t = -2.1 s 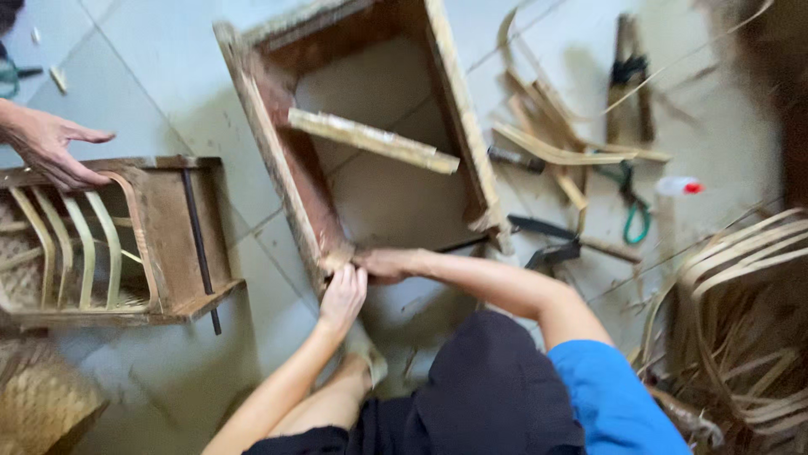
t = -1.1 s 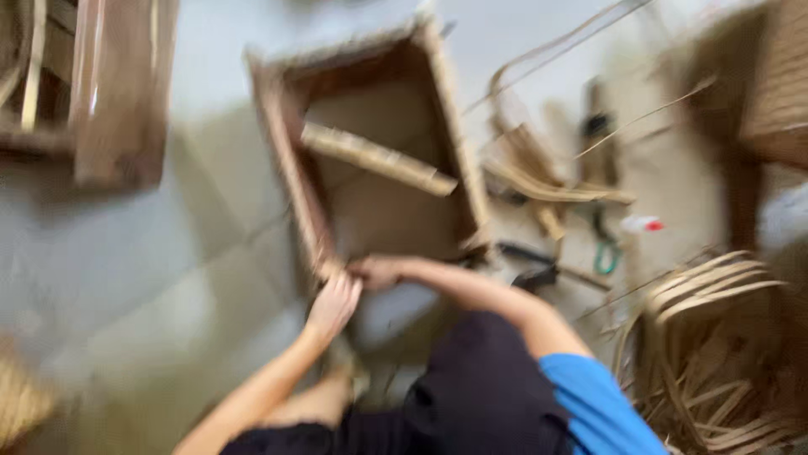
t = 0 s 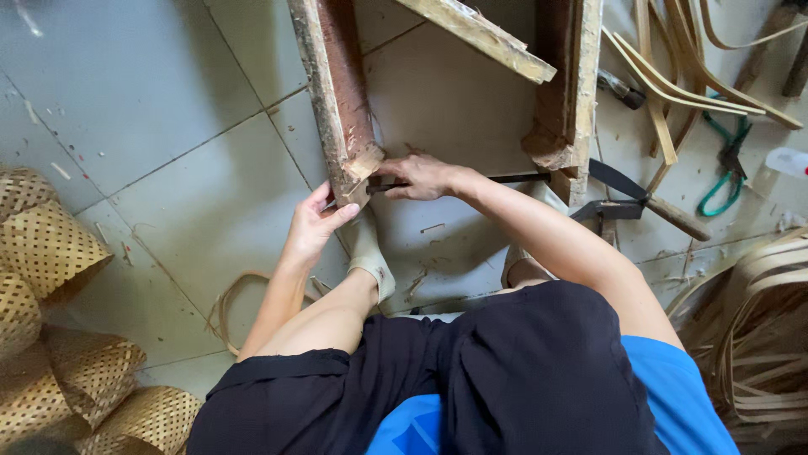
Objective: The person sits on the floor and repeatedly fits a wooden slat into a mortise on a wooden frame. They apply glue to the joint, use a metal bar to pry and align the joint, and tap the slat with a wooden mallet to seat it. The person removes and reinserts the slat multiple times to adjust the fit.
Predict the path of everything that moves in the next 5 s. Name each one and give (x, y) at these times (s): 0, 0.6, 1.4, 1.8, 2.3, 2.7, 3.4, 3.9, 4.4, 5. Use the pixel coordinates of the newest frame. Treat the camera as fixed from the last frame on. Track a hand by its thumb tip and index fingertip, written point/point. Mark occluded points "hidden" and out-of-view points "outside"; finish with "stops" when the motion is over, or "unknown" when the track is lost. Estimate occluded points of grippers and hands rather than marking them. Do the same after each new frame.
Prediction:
pale wooden board: (470, 28) (470, 28) (470, 28) (470, 28) (470, 28) (470, 28) (470, 28) (470, 28) outside (338, 66)
wooden box frame with metal rod: (448, 88) (450, 88) (452, 87) (451, 87) (452, 87) (453, 87) (453, 87) (452, 89) (446, 81) (446, 71)
right hand: (390, 198)/(370, 174) (389, 198)/(377, 176) (388, 199)/(371, 174) (390, 198)/(373, 177) (390, 198)/(371, 173) (390, 199)/(373, 175) (391, 198)/(372, 173) (396, 202)/(377, 173) (442, 59)/(423, 2) (430, 116)/(401, 47)

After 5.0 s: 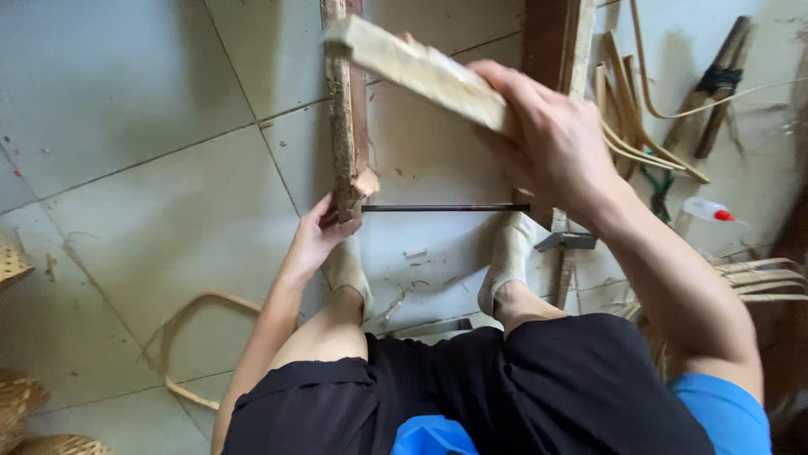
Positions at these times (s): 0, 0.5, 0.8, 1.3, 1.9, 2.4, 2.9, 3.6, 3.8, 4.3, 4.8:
pale wooden board: (436, 82) (457, 217) (457, 222) (462, 221) (445, 201) (441, 201) (435, 201) (428, 198) stops
wooden box frame with metal rod: (454, 107) (451, 104) (444, 102) (454, 104) (447, 109) (457, 113) (457, 116) (458, 157) (457, 162) (461, 133) (461, 115)
left hand: (356, 224)/(347, 190) (358, 221)/(345, 187) (360, 222)/(345, 184) (361, 223)/(344, 183) (360, 226)/(344, 185) (371, 216)/(345, 207) (368, 216)/(344, 209) (359, 230)/(340, 209) stops
right hand: (486, 138)/(480, 75) (505, 259)/(480, 209) (490, 254)/(464, 214) (478, 251)/(453, 214) (443, 208)/(429, 185) (442, 208)/(428, 185) (444, 205)/(426, 181) (451, 205)/(436, 188) stops

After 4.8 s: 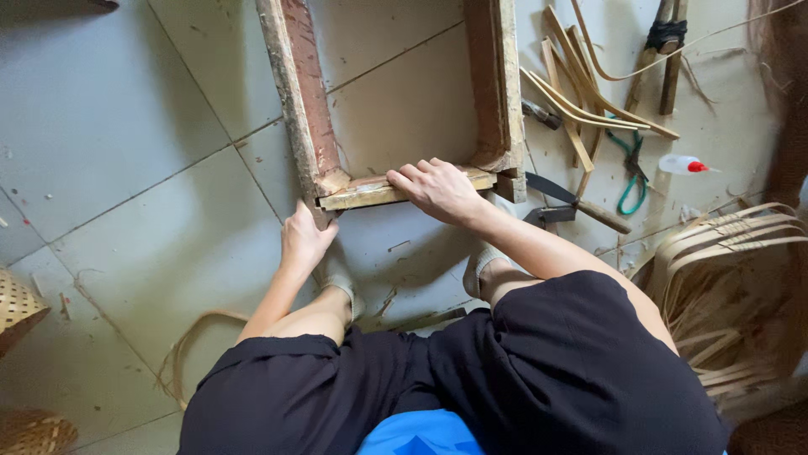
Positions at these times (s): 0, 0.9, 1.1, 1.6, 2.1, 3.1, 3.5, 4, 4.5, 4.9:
pale wooden board: (391, 190) (400, 189) (405, 190) (419, 192) (391, 57) (423, 110) stops
wooden box frame with metal rod: (401, 99) (400, 93) (400, 87) (406, 103) (394, 97) (408, 116) (409, 122) stops
left hand: (335, 220)/(312, 209) (339, 220)/(319, 207) (340, 220)/(317, 206) (336, 225)/(313, 201) (334, 225)/(310, 190) (327, 234)/(322, 206) (328, 234)/(323, 206) (329, 234)/(321, 215) (328, 233)/(316, 224) (327, 234)/(315, 223)
right hand: (411, 190)/(394, 173) (402, 194)/(390, 178) (406, 198)/(390, 180) (422, 204)/(398, 174) (416, 88)/(419, 45) (364, 221)/(347, 192) (359, 206)/(348, 200) (355, 208)/(343, 195) (391, 247)/(383, 239) (390, 250)/(387, 243)

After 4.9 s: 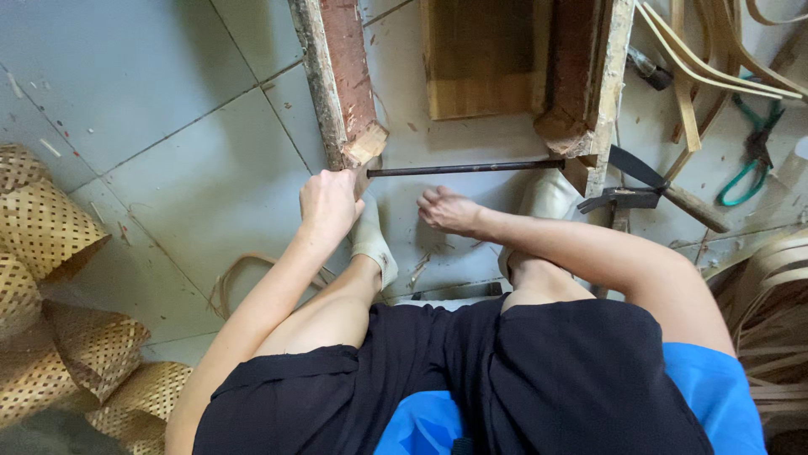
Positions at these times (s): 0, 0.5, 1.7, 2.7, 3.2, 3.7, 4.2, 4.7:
left hand: (359, 203)/(348, 189) (359, 205)/(346, 189) (364, 209)/(350, 194) (363, 202)/(365, 172) (375, 164)/(378, 147) (369, 169)/(373, 157) stops
right hand: (429, 218)/(428, 209) (404, 151)/(396, 149) (399, 163)/(395, 157) (397, 170)/(399, 165) (392, 159)/(392, 153) (395, 158)/(393, 152) (393, 155)/(394, 150) (395, 148)/(400, 144)

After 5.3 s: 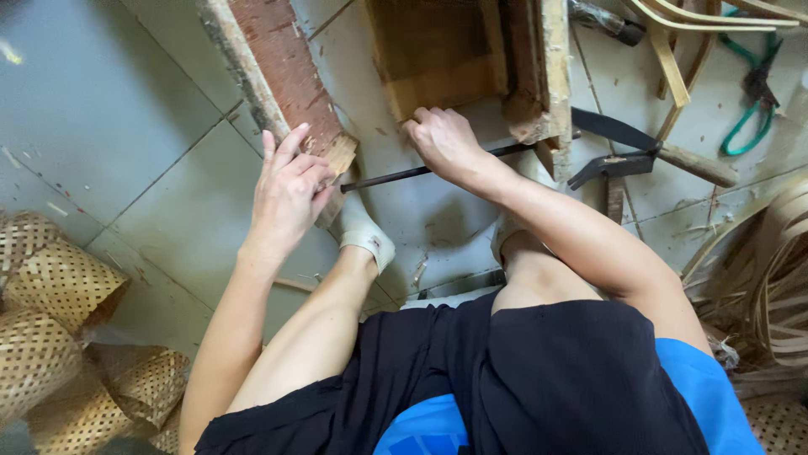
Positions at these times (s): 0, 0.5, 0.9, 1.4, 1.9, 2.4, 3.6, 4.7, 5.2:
wooden box frame with metal rod: (410, 91) (410, 92) (410, 83) (403, 83) (404, 90) (380, 101) stops
wooden-handled knife: (659, 149) (659, 149) (659, 149) (655, 146) (671, 162) (454, 161) (388, 128) (389, 74) (386, 80)
left hand: (329, 192)/(330, 177) (325, 193)/(329, 179) (329, 194)/(333, 179) (330, 193)/(334, 177) (322, 198)/(334, 170) (328, 154)/(328, 113) (419, 152)/(421, 108) (414, 85)/(398, 67) (412, 90)/(397, 77)
right hand: (425, 140)/(416, 137) (439, 202)/(430, 194) (635, 177)/(635, 166) (638, 167)/(656, 144) (664, 174)/(680, 158) (510, 173)/(485, 137) (405, 142)/(393, 111) (579, 104)/(603, 55) (806, 78)/outside

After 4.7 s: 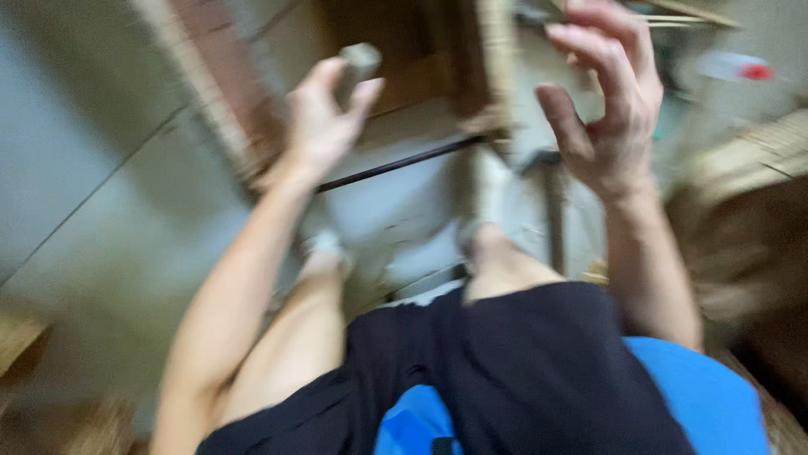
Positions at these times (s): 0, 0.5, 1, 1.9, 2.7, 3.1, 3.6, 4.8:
glue bottle with red cap: (735, 67) (731, 68) (724, 117) (342, 177) stops
left hand: (379, 80)/(360, 63) (376, 85)/(359, 73) (385, 85)/(361, 90) stops
right hand: (545, 91)/(564, 44) (713, 66)/(785, 57) (659, 150)/(702, 101) (359, 181)/(348, 161) (362, 179)/(345, 162) (363, 180)/(341, 163) (362, 183)/(342, 165) (359, 175)/(348, 161)

